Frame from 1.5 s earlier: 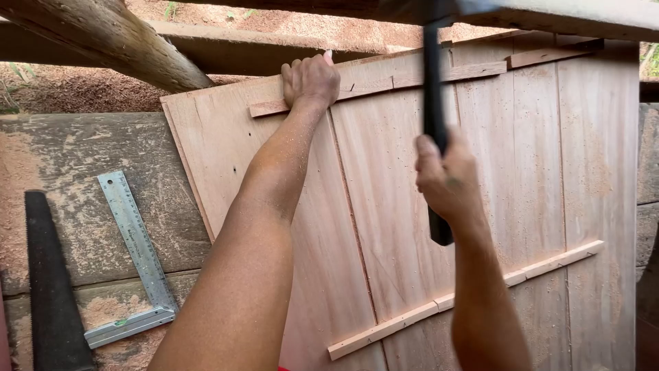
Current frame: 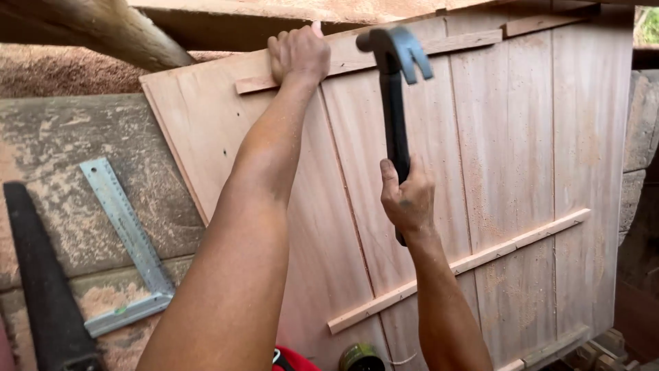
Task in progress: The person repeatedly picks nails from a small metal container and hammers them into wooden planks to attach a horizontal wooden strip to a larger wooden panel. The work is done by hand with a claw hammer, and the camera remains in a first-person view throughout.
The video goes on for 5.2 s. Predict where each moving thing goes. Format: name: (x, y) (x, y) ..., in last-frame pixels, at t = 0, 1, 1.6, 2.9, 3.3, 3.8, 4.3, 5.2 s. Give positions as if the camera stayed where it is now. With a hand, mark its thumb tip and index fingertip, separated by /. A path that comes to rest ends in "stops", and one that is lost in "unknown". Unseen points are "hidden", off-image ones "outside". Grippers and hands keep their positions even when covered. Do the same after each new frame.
claw hammer with black handle: (394, 118) outside outside outside outside outside outside outside
small metal nail: hidden hidden hidden hidden hidden (332, 314) (353, 317) (348, 315)
left hand: (312, 36)/(315, 54) (353, 187)/(352, 185) (363, 360)/(362, 354) (354, 367)/(347, 367) (368, 341)/(367, 333) (335, 321)/(336, 313) (358, 324)/(355, 318) (350, 318)/(348, 314)
right hand: (382, 166)/(392, 171) outside outside outside outside outside stops

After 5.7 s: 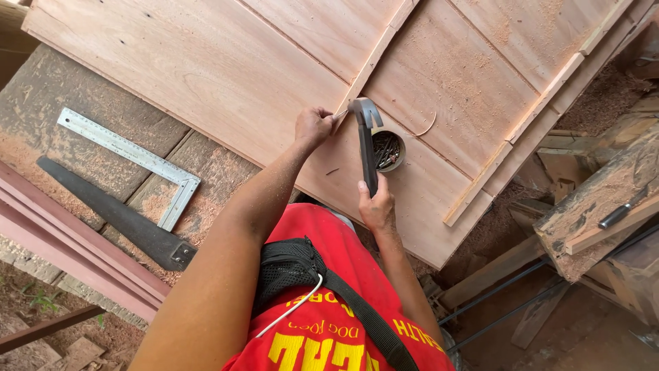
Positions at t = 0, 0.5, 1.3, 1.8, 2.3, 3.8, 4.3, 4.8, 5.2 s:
claw hammer with black handle: (368, 155) (369, 153) (359, 151) (365, 149) (392, 169) (348, 98) (333, 93) (315, 69) (262, 14)
small metal nail: (338, 114) (339, 115) (336, 115) (339, 116) (338, 114) hidden hidden hidden outside
left hand: (334, 116)/(333, 118) (335, 116)/(335, 118) (335, 118)/(332, 119) (333, 115)/(334, 117) (329, 117)/(331, 115) outside outside outside outside
right hand: (361, 182)/(373, 170) (362, 181)/(373, 170) (358, 178)/(367, 169) (361, 177)/(373, 165) (379, 195)/(384, 201) (352, 136)/(358, 130) (336, 129)/(342, 124) (321, 106)/(328, 104) (270, 51)/(279, 57)

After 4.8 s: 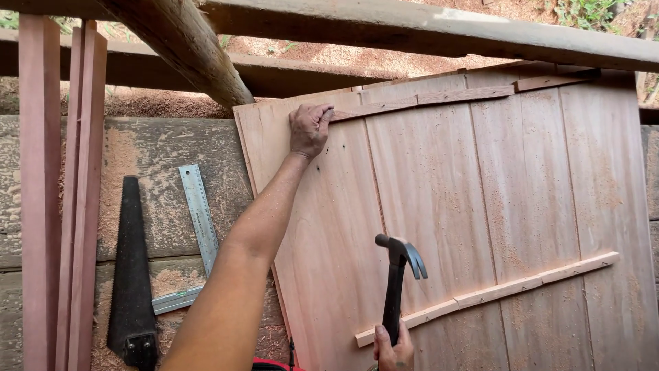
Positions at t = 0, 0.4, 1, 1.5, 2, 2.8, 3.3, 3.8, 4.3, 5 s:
claw hammer with black handle: (393, 291) (400, 247) (374, 196) (375, 198) (374, 199) (383, 161) (369, 158) (363, 230) (364, 227) (372, 202)
small metal nail: hidden (327, 115) (328, 114) (337, 101) (340, 112) stops
left hand: (331, 111)/(331, 108) (329, 113)/(329, 114) (330, 114)/(330, 114) (339, 103)/(339, 102) (342, 112)/(342, 113) (342, 117)/(342, 115) (341, 123)/(342, 122) (323, 92)/(318, 76) (329, 92)/(315, 104) (322, 97)/(316, 101)
right hand: (379, 324)/(383, 323) (386, 275)/(387, 280) (366, 216)/(370, 213) (368, 218)/(370, 217) (368, 218)/(372, 215) (376, 190)/(381, 195) (365, 191)/(373, 195) (356, 249)/(364, 248) (357, 245)/(367, 240) (369, 227)/(371, 228)

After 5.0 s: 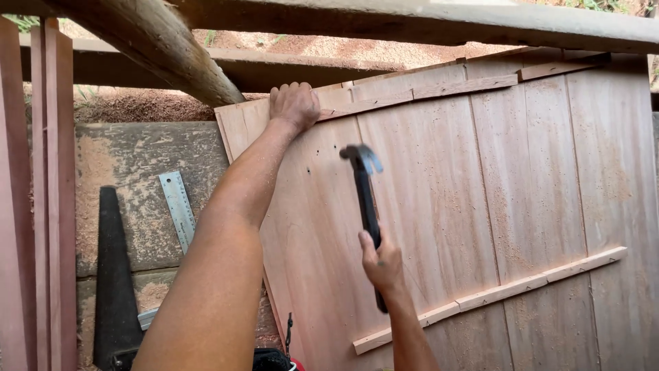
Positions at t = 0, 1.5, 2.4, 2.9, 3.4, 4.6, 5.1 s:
claw hammer with black handle: (368, 208) (355, 163) (352, 365) outside outside outside outside
small metal nail: hidden hidden outside outside outside (360, 351) (364, 334)
left hand: (310, 96)/(305, 101) (308, 99)/(308, 103) (314, 91)/(309, 85) (341, 323)/(358, 290) (334, 354)/(350, 314) (361, 356)/(363, 341) (366, 337)/(368, 324)
right hand: (365, 235)/(366, 235) (351, 184)/(360, 188) outside outside outside outside outside

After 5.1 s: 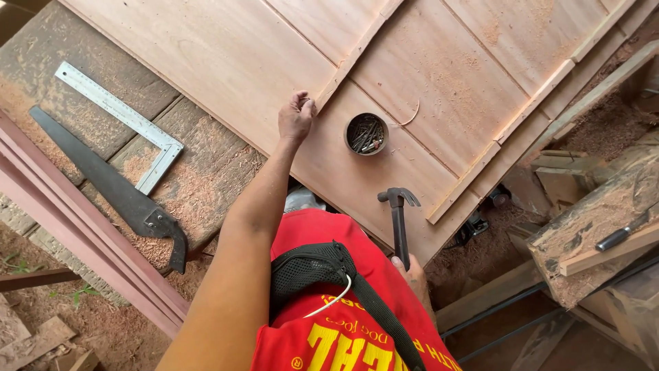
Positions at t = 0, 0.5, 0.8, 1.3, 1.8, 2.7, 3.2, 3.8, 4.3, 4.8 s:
claw hammer with black handle: (399, 231) (372, 170) (358, 144) (342, 135) (351, 127) (350, 131) (340, 128) (344, 132) (405, 217) (404, 224)
left hand: (310, 101)/(308, 93) (315, 106)/(315, 102) (317, 105)/(317, 102) (319, 103)/(318, 102) (316, 103)/(314, 102) (314, 117)/(282, 85) (313, 115)/(282, 85) (312, 117)/(282, 87) (329, 115)/(323, 99) (356, 134)/(352, 137)
right hand: (395, 256)/(394, 261) (371, 196)/(374, 196) (356, 169)/(362, 164) (347, 161)/(356, 148) (348, 154)/(359, 145) (355, 161)/(363, 156) (345, 156)/(356, 149) (348, 158)/(359, 151) (395, 240)/(400, 247) (395, 243)/(398, 249)

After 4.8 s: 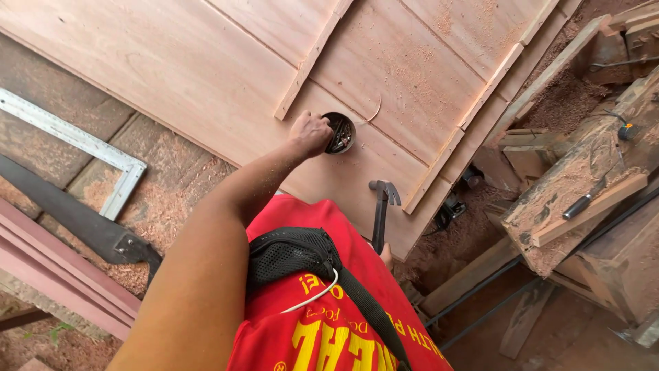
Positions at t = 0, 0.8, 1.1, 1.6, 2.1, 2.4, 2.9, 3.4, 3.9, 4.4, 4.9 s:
claw hammer with black handle: (380, 220) (373, 213) (374, 216) (376, 219) (374, 218) (375, 221) (383, 205) (384, 83) (363, 54) (385, 54) (352, 49)
left hand: (323, 136)/(320, 138) (343, 133)/(337, 133) (341, 132)/(339, 130) (337, 142)/(338, 138) (333, 113)/(335, 108) (304, 29)/(305, 29) (324, 21)/(323, 23) (327, 16)/(326, 16) (329, 21)/(328, 17) (308, 40)/(304, 13) (310, 33)/(307, 10)
right hand: (373, 239)/(377, 244) (357, 234)/(362, 241) (356, 235)/(363, 241) (359, 238)/(364, 245) (345, 263)/(350, 264) (362, 246)/(367, 249) (370, 225)/(371, 234) (373, 108)/(382, 115) (357, 75)/(368, 66) (364, 73)/(372, 71) (354, 66)/(364, 66)

